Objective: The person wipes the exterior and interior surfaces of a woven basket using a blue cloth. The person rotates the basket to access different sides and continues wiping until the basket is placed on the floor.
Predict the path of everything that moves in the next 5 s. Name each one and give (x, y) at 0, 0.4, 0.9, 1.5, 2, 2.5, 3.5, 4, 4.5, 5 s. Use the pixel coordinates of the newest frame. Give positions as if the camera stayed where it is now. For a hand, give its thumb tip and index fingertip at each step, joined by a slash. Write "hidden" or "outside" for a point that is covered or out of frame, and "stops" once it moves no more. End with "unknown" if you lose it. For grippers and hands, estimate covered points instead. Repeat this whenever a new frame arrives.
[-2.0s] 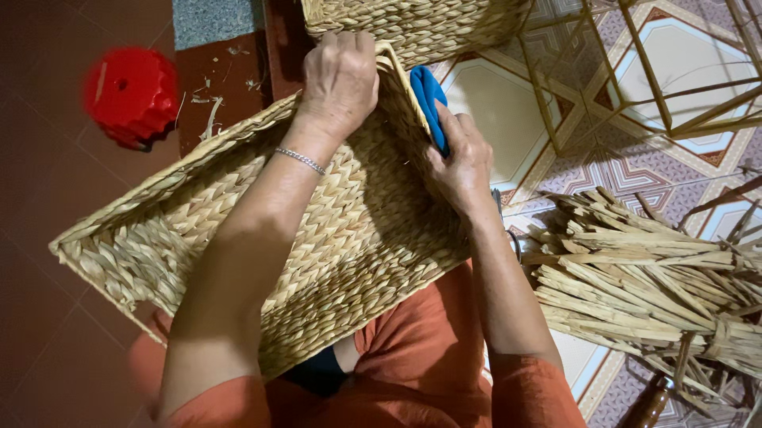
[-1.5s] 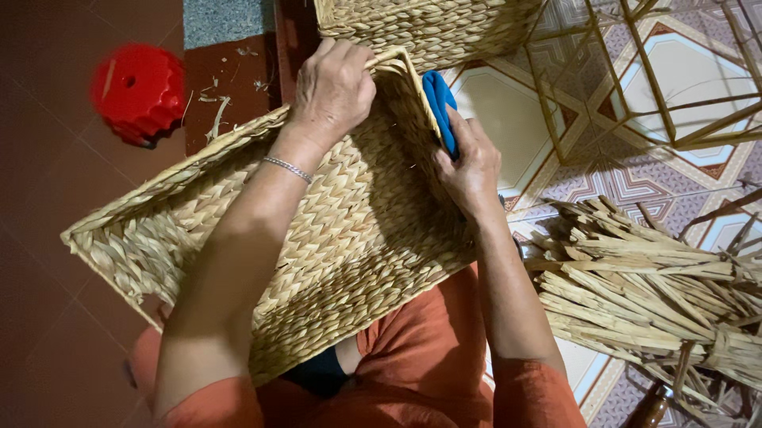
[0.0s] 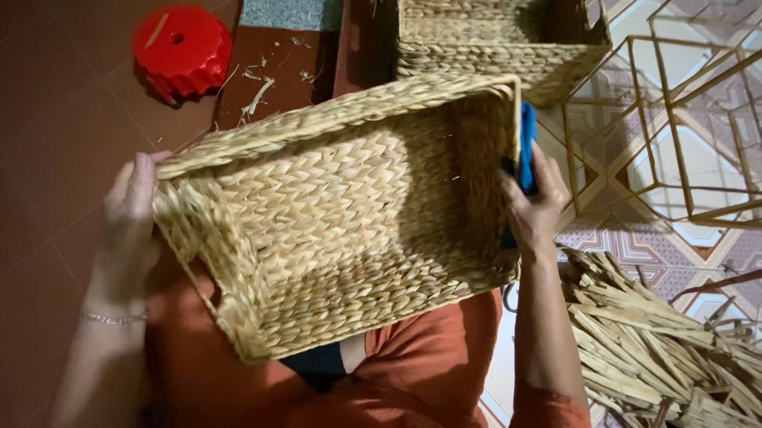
rectangular woven basket: (339, 214) (339, 167) (322, 183) (321, 169) (316, 184) (312, 189) (277, 198) (289, 202) (305, 202) (315, 222)
blue cloth: (526, 149) (530, 201) (523, 194) (255, 270) (402, 206) (343, 217) (461, 187) (255, 274) (464, 222) (460, 234)
left hand: (147, 159)/(169, 157) (162, 225)/(169, 199) (177, 264)/(152, 216) (164, 267)/(155, 221) (148, 275)/(152, 225) (142, 289)/(160, 230) (177, 299)/(158, 280) (206, 308)/(163, 287) (218, 301)/(184, 277) (173, 300)/(168, 278)
right hand: (502, 175)/(530, 141) (511, 187)/(543, 156) (521, 233)/(537, 204) (269, 325)/(247, 298) (420, 250)/(391, 214) (381, 253)/(353, 228) (462, 216)/(462, 196) (286, 316)/(238, 292) (483, 241)/(471, 223) (471, 265)/(464, 247)

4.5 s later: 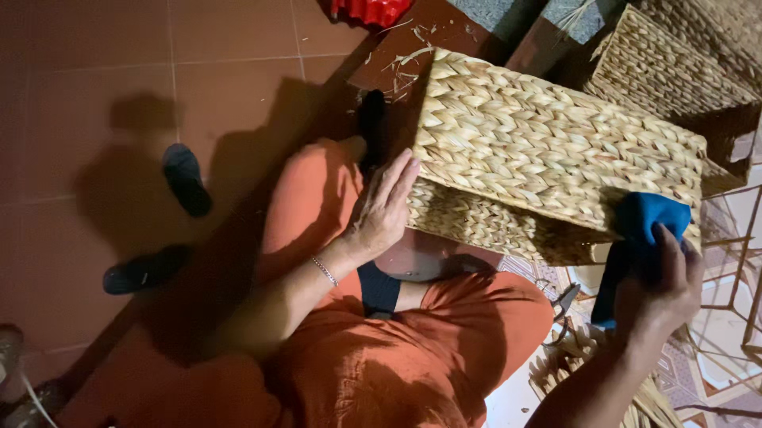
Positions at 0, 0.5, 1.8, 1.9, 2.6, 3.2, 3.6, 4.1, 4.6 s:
rectangular woven basket: (554, 155) (542, 174) (527, 174) (540, 175) (532, 168) (515, 172) (517, 164) (506, 175) (502, 174)
blue cloth: (643, 232) (634, 239) (659, 221) (584, 202) (706, 282) (610, 268) (596, 279) (624, 271) (606, 277)
left hand: (398, 197)/(412, 162) (374, 177)/(398, 157) (397, 153)/(386, 114) (412, 158)/(401, 116) (410, 174)/(395, 123) (401, 182)/(397, 167) (418, 165)/(422, 130) (423, 187)/(423, 145) (402, 182)/(404, 138)
right hand: (647, 253)/(657, 233) (622, 267)/(638, 249) (636, 252)/(654, 222) (572, 245)/(563, 211) (689, 295)/(728, 280) (614, 269)/(638, 249) (608, 268)/(626, 255) (625, 270)/(643, 254) (607, 275)/(632, 260)

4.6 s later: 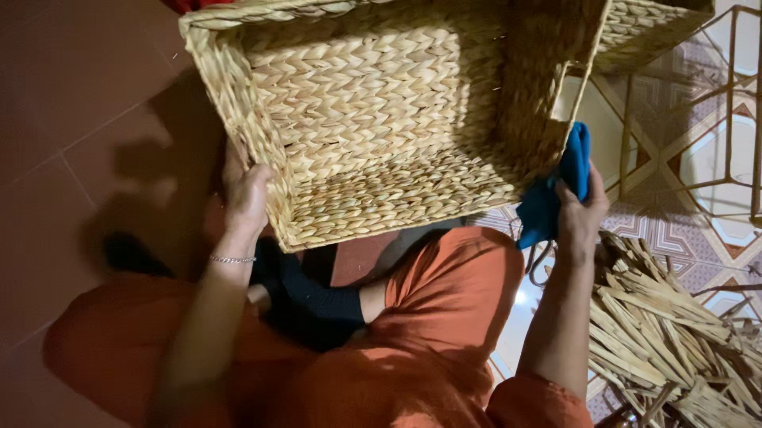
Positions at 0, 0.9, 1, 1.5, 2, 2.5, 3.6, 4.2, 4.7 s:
rectangular woven basket: (387, 113) (252, 92) (244, 102) (228, 122) (174, 181) (217, 124) (270, 66) (272, 48) (272, 48)
blue cloth: (557, 184) (510, 120) (498, 138) (478, 136) (452, 135) (457, 146) (446, 143) (447, 139) (455, 145)
rectangular woven basket: (649, 26) (649, 26) (649, 26) (649, 26) (649, 26) (649, 26) (649, 26) (649, 26) outside
left hand: (266, 170)/(247, 117) (237, 218)/(235, 189) (236, 213)/(241, 194) (209, 213)/(209, 222) (134, 285)/(138, 283) (186, 218)/(187, 214) (264, 160)/(268, 161) (443, 24)/outside (492, 15)/(469, 5)
right hand: (558, 182)/(581, 155) (518, 121)/(531, 100) (505, 133)/(515, 115) (483, 134)/(493, 117) (457, 130)/(465, 110) (462, 142)/(470, 124) (453, 140)/(460, 125) (452, 132)/(462, 120) (461, 136)/(470, 129)

